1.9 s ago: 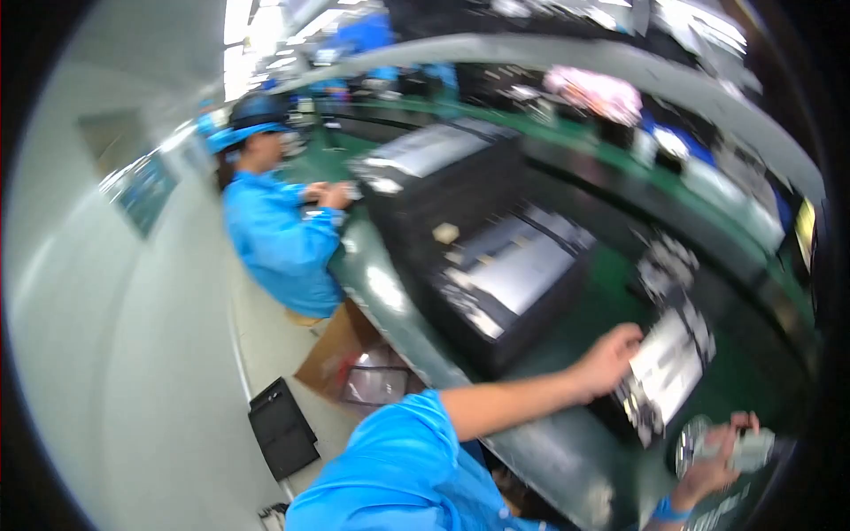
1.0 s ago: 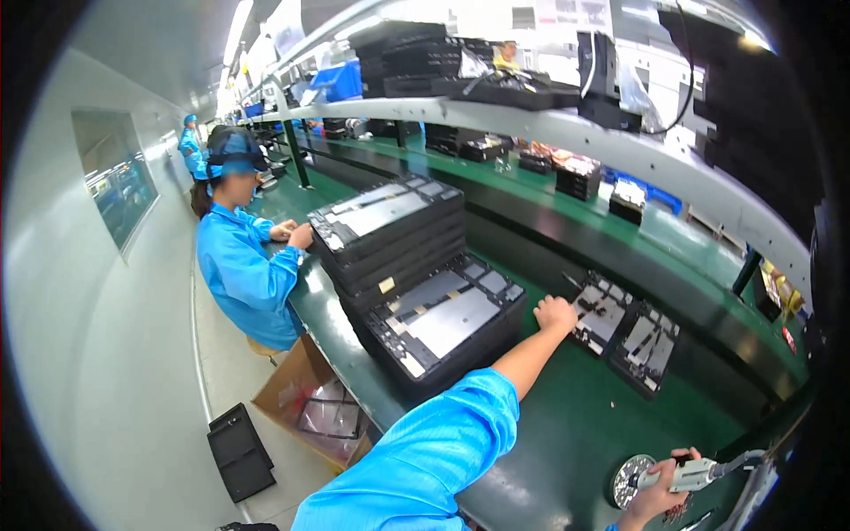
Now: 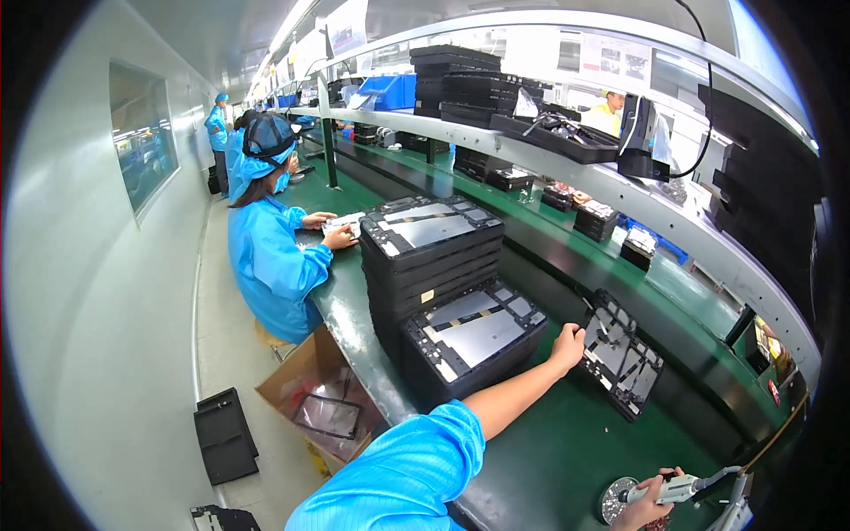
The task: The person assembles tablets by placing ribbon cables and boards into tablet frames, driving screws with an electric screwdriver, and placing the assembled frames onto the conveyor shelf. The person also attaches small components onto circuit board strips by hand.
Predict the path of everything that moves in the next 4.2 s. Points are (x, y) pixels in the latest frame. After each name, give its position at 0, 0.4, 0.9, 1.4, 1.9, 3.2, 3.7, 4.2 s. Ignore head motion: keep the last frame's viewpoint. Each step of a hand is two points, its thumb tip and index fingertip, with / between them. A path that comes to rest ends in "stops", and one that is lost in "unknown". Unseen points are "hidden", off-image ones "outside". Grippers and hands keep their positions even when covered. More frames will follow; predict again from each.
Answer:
white electric screwdriver: (672, 490) (671, 492) (666, 509) hidden hidden hidden hidden outside
black tablet frame with silver panel: (610, 341) (593, 407) (562, 460) (562, 468) (566, 480) stops
left hand: (583, 330)/(575, 327) (560, 396)/(558, 392) (513, 475)/(516, 460) (504, 521)/(518, 487) (501, 525)/(519, 506) (507, 519)/(517, 504) (508, 505)/(520, 491) (507, 500)/(516, 490)
right hand: (658, 476)/(654, 482) (663, 479)/(680, 468) (650, 496)/(665, 487) (660, 483)/(665, 485) (643, 506)/(643, 513) (664, 520)/(673, 520) (702, 483)/(713, 482) (693, 530)/(700, 527)

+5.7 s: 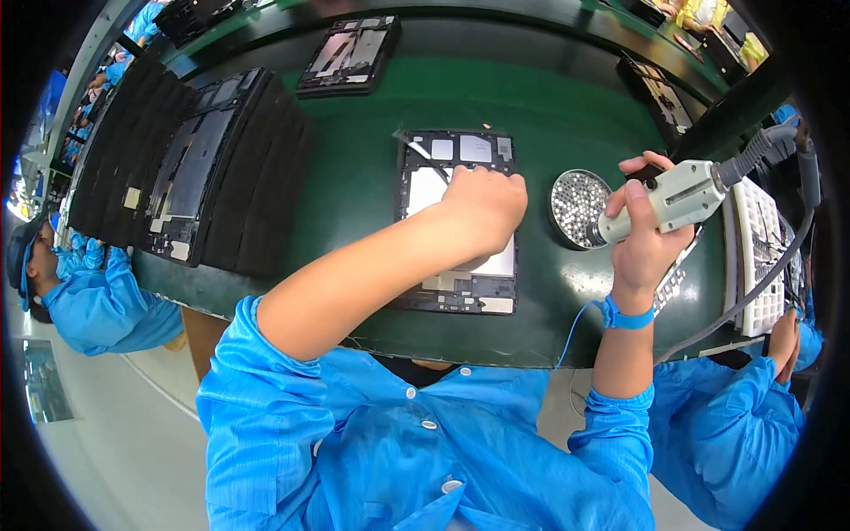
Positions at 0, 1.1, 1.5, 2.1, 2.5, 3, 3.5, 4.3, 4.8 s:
white electric screwdriver: (671, 199) (664, 193) (663, 197) (669, 174) (654, 174) (655, 175) (604, 161) (629, 142) (631, 139)
ribbon cable with small circuit board: (436, 166) (478, 253) (473, 257) (500, 183) stops
left hand: (489, 222)/(493, 201) (430, 308)/(444, 299) (433, 314)/(457, 298) (465, 265)/(465, 251) (476, 247)/(481, 235) (472, 247)/(474, 237) (498, 243)/(499, 235) (469, 243)/(482, 226) (474, 243)/(487, 225)
right hand: (631, 184)/(646, 152) (632, 176)/(644, 144) (630, 178)/(642, 145) (634, 151)/(652, 125) (617, 158)/(630, 135) (621, 157)/(635, 134) (539, 165)/(553, 123) (559, 142)/(571, 116) (594, 128)/(606, 107)

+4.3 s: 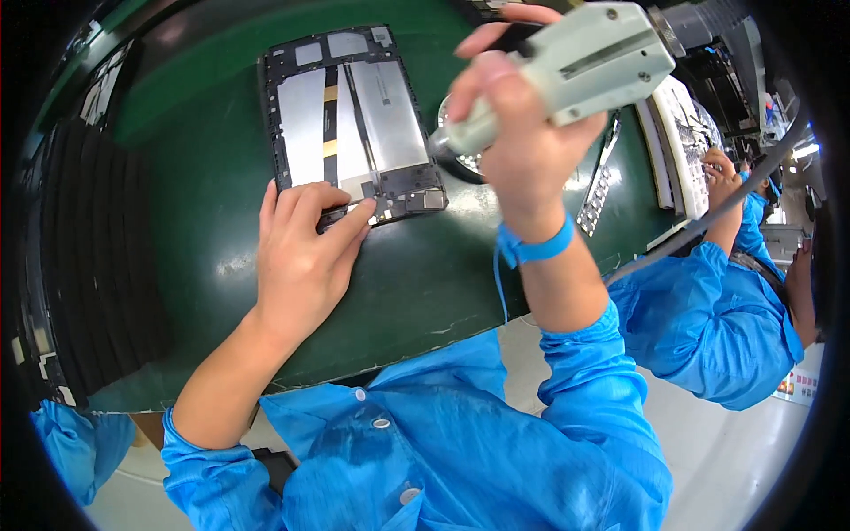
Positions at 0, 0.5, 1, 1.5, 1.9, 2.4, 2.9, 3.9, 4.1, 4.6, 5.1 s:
white electric screwdriver: (571, 73) (557, 59) (598, 73) (562, 61) (578, 64) (535, 154) (524, 145) (571, 126) (619, 85) (577, 46) (606, 59)
left hand: (352, 233)/(362, 208) (357, 232)/(369, 206) (368, 226)/(375, 206) stops
right hand: (456, 79)/(472, 38) (500, 47)/(516, 18) (534, 49)/(552, 13) (506, 47)/(524, 19) (523, 44)/(540, 14) (414, 164)/(442, 61) (398, 159)/(419, 64) (446, 121)/(461, 56) (551, 53)/(577, 15) (528, 25)/(550, 1) (548, 31)/(568, 3)

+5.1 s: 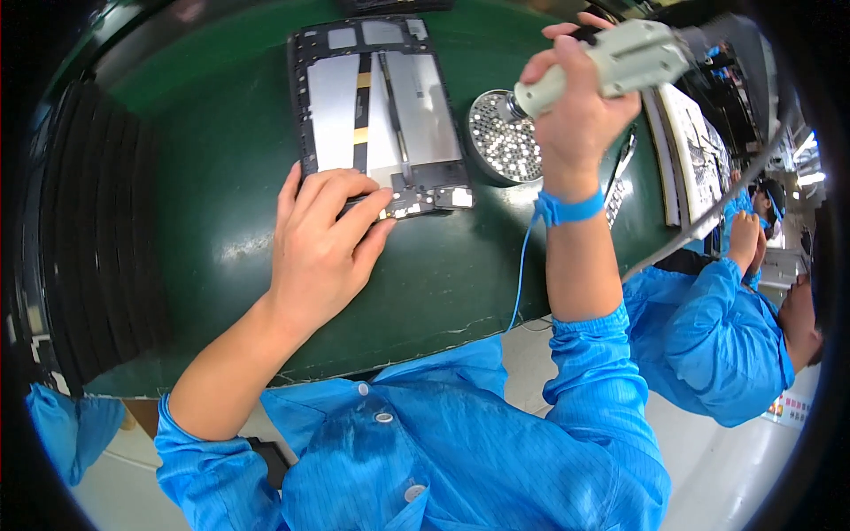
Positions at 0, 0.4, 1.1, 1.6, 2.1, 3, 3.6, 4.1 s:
white electric screwdriver: (614, 66) (555, 185) (548, 163) (516, 161) (666, 177) (598, 140) (626, 138) (667, 106)
black tablet frame with silver panel: (377, 117) (377, 117) (377, 117) (370, 124) (336, 95) (130, 34) stops
black tablet frame with silver panel: (396, 4) (396, 4) (396, 4) (396, 4) (396, 4) outside outside (367, 183)
right hand: (563, 42)/(579, 17) (437, 184)/(464, 85) (412, 175)/(446, 83) (395, 185)/(417, 104) (604, 162)/(615, 92) (533, 132)/(549, 88) (576, 124)/(590, 90) (627, 75)/(635, 42)

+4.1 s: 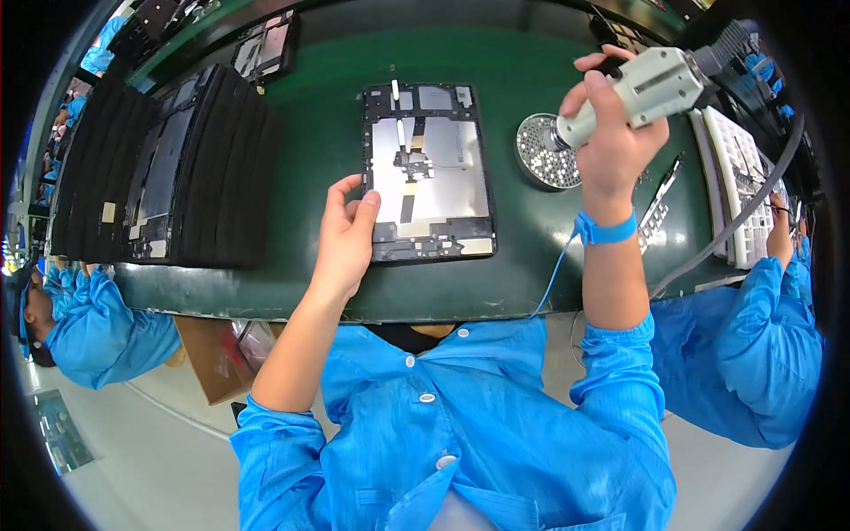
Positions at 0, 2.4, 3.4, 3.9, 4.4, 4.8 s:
white electric screwdriver: (637, 96) (603, 110) (630, 109) (613, 97) (609, 98) (552, 108)
black tablet frame with silver panel: (428, 173) (452, 135) stops
ribbon cable with small circuit board: (402, 139) (448, 216) (462, 187) (472, 157) stops
ribbon cable with small circuit board: (402, 139) (446, 216) (462, 187) (472, 157) stops
left hand: (374, 193)/(365, 180) (426, 275)/(436, 262) (438, 234)/(442, 221) (448, 212)/(451, 199) stops
right hand: (593, 75)/(603, 49) (555, 100)/(569, 70) (596, 86)/(608, 65) (578, 84)/(592, 64) (575, 82)/(588, 64) (489, 100)/(509, 61)

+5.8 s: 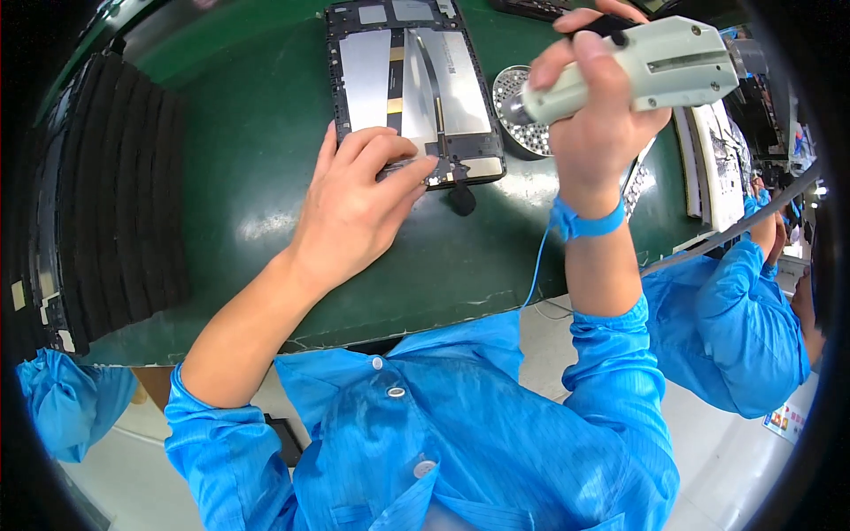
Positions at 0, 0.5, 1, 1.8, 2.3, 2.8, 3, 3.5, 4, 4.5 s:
white electric screwdriver: (640, 72) (610, 50) (638, 65) (588, 121) (663, 73) (622, 49) (620, 47) (643, 55) (568, 109) (559, 121)
left hand: (408, 191)/(424, 167) (401, 195)/(424, 167) (398, 195)/(419, 167) (401, 204)/(425, 176) (403, 202)/(425, 176) (400, 198)/(424, 170) (402, 196)/(423, 168) (402, 200)/(420, 168) (406, 202)/(416, 165) (352, 131)/(327, 125)
right hand: (607, 45)/(616, 1) (564, 25)/(582, 5) (585, 34)/(598, 3) (479, 128)/(495, 43) (628, 39)/(640, 13) (577, 27)/(595, 7) (574, 27)/(589, 6) (599, 26)/(610, 4) (461, 119)/(477, 26) (433, 138)/(456, 49)

